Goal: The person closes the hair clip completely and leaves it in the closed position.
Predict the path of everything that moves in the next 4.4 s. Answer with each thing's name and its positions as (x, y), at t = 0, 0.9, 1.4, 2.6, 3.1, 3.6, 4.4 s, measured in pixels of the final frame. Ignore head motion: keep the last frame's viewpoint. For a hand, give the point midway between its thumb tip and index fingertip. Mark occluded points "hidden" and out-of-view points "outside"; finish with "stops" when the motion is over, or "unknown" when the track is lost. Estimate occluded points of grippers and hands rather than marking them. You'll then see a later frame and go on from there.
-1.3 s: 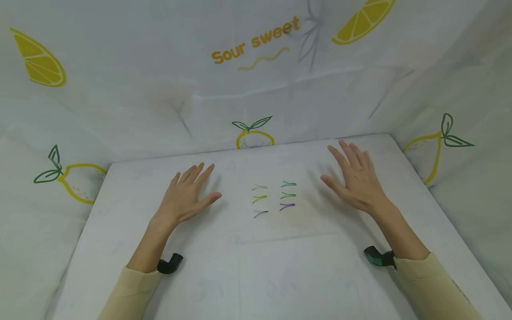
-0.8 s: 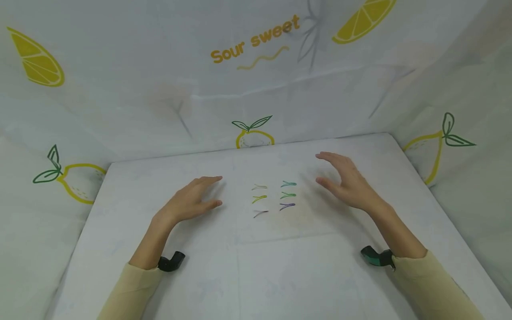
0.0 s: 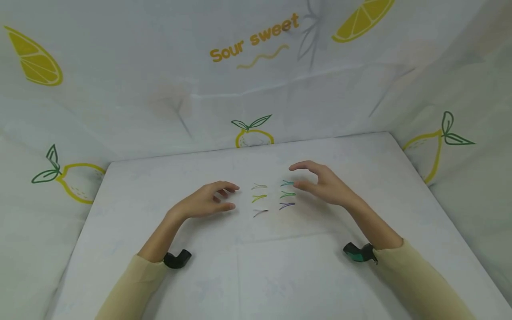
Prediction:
left hand: (241, 199) (250, 195) (253, 191) (260, 187) (260, 188) (258, 189) (257, 185)
right hand: (298, 177) (280, 181) (272, 183) (270, 186) (270, 186) (269, 186) (268, 182)

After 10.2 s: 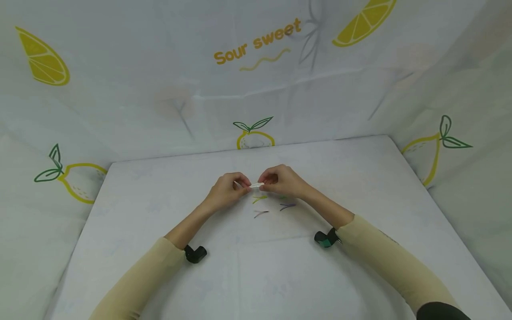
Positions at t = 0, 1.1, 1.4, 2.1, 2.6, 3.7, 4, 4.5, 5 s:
left hand: (255, 189) (256, 190) (256, 190) (257, 189) (257, 190) (263, 184) (268, 185) (277, 186) (283, 187)
right hand: (266, 188) (268, 189) (268, 189) (268, 189) (268, 188) (274, 179) (279, 178) (289, 174) (296, 177)

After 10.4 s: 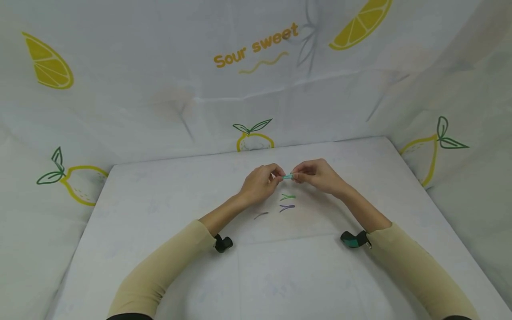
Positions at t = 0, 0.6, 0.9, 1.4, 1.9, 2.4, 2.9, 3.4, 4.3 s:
left hand: (290, 178) (289, 177) (288, 178) (287, 181) (287, 185) stops
right hand: (301, 176) (300, 175) (299, 176) (298, 180) (297, 183) (298, 185) stops

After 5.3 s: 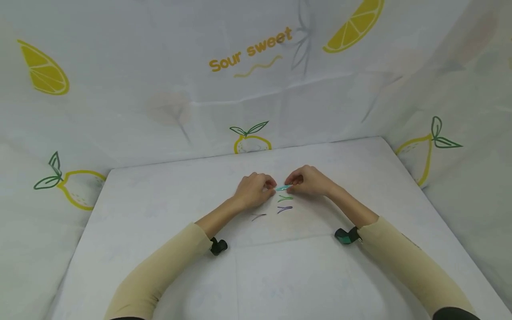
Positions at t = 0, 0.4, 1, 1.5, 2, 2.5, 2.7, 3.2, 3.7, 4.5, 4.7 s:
left hand: (281, 189) (267, 187) (254, 200) (256, 202) (258, 204) (258, 204) (258, 204) (258, 205) (257, 205) (255, 201) (255, 199)
right hand: (294, 188) (291, 184) (277, 190) (269, 197) (267, 201) (268, 202) (268, 202) (268, 202) (268, 202) (267, 198) (267, 196)

